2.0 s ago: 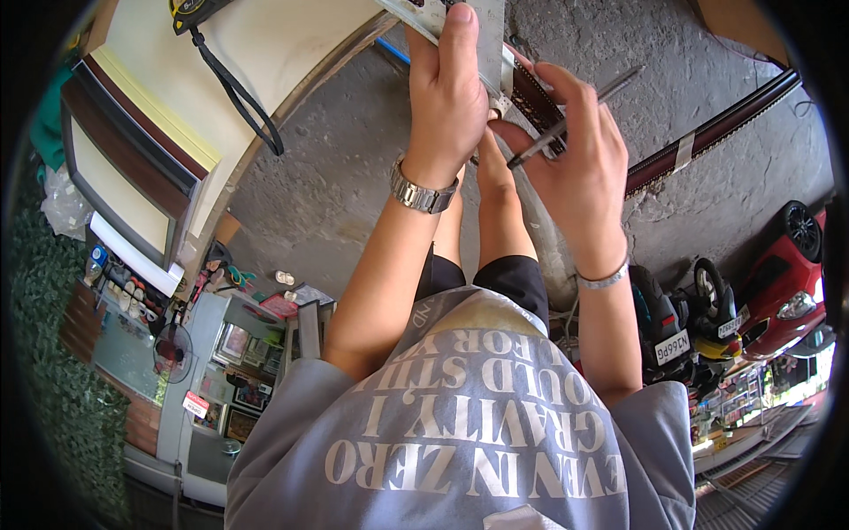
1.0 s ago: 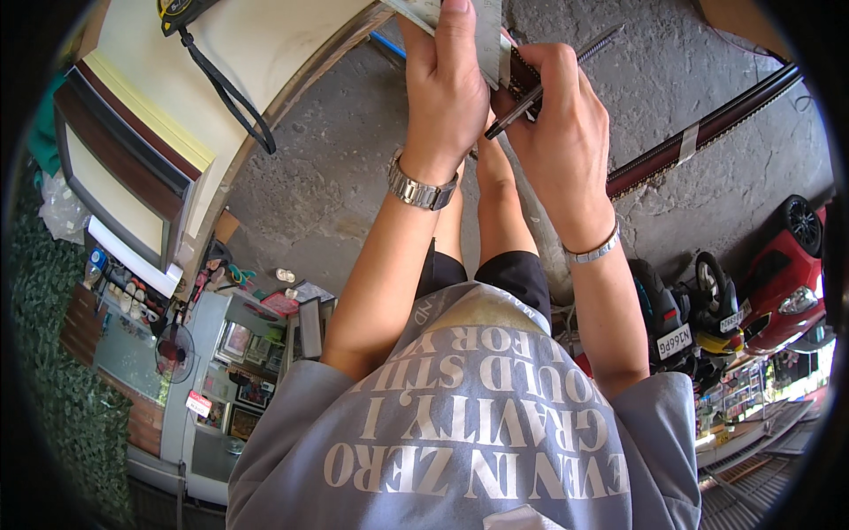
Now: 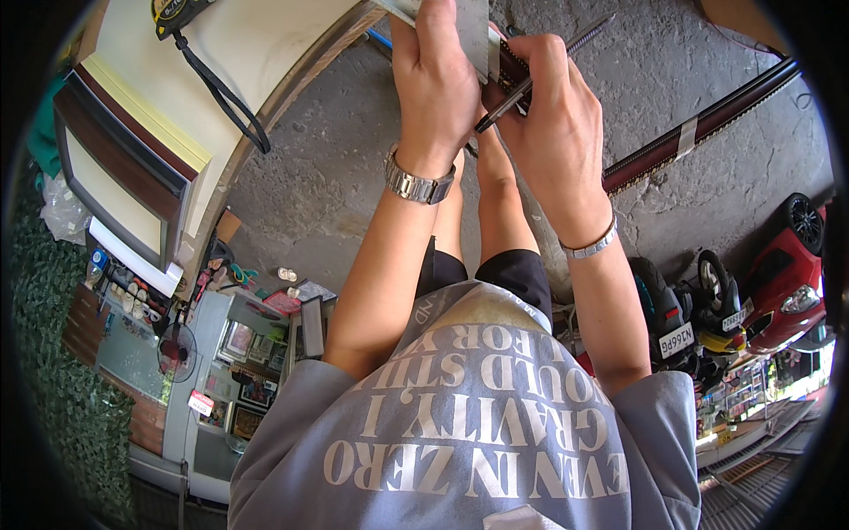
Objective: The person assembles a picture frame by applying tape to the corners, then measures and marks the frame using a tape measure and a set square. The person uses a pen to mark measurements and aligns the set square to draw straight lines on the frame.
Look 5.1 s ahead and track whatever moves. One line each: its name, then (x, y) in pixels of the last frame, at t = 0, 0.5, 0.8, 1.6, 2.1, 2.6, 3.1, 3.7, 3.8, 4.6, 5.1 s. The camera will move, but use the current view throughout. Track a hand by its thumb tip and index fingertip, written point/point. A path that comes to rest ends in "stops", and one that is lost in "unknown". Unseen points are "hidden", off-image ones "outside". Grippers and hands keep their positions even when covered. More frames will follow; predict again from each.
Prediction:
metal triangular set square: (471, 19) (471, 17) (471, 19) (470, 10) (472, 11) (474, 15) (475, 18) (476, 17) (476, 16) (474, 9) outside
pen with black cap: (539, 77) (539, 77) (538, 76) (581, 119) (573, 130) (556, 154) (554, 145) (553, 162) (556, 169) (553, 171) (689, 292)
left hand: outside/(476, 11) outside/(469, 6) outside/(472, 5) outside/(472, 7) outside/(478, 10) outside/(479, 14) outside/(474, 6) outside/(476, 11) outside/(477, 14) outside (434, 2)/(450, 12)
right hand: (498, 90)/(514, 50) (498, 87)/(515, 51) (496, 87)/(515, 51) (544, 80)/(546, 60) (509, 90)/(522, 80) (503, 110)/(513, 96) (501, 106)/(512, 87) (501, 116)/(515, 97) (503, 120)/(518, 101) (498, 124)/(508, 98) (690, 255)/(689, 235)

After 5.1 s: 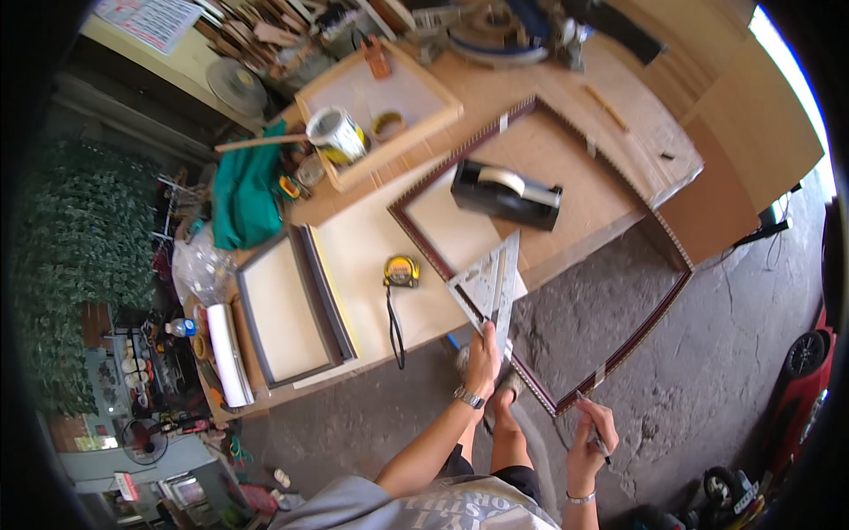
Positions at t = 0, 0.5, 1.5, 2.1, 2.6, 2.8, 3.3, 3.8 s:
metal triangular set square: (490, 285) (470, 281) (593, 322) (603, 498) (686, 371) (689, 242) (564, 183) (562, 193)
pen with black cap: (594, 429) (673, 492) outside (653, 512) (725, 401) (719, 303) (591, 217) (529, 108)
left hand: (489, 323)/(494, 326) (433, 314)/(446, 340) (553, 381)/(547, 366) (566, 503)/(555, 486) (612, 388)/(596, 374) (543, 364)/(540, 369) (609, 398)/(612, 404) (632, 343)/(633, 349)
right hand: (589, 413)/(585, 404) (677, 475)/(677, 458) outside (630, 512)/(646, 498) (714, 390)/(712, 387) (712, 288)/(701, 291) (584, 209)/(578, 217) (526, 118)/(520, 109)

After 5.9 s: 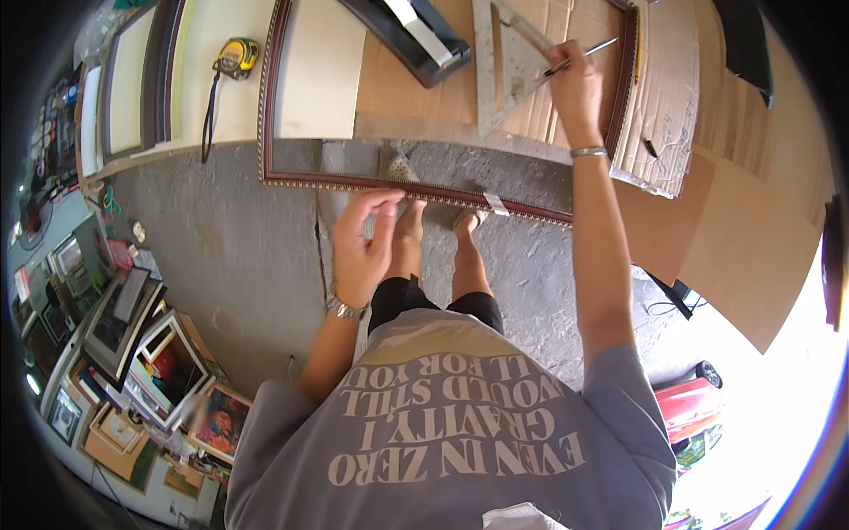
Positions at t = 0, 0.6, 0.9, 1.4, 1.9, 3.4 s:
metal triangular set square: (511, 60) (531, 220) (396, 256) (424, 337) (410, 196) (413, 163)
pen with black cap: (581, 56) (541, 305) (601, 279) (479, 282) (477, 189) (534, 209)
left hand: (386, 206)/(391, 197) (469, 251)/(493, 209) (374, 305)/(371, 266) (427, 317)/(469, 332) (458, 231)/(458, 222) (430, 189)/(423, 165)
right hand: (551, 51)/(556, 52) (522, 305)/(522, 300) (570, 283)/(566, 250) (470, 309)/(464, 287) (449, 200)/(460, 187) (502, 225)/(507, 206)

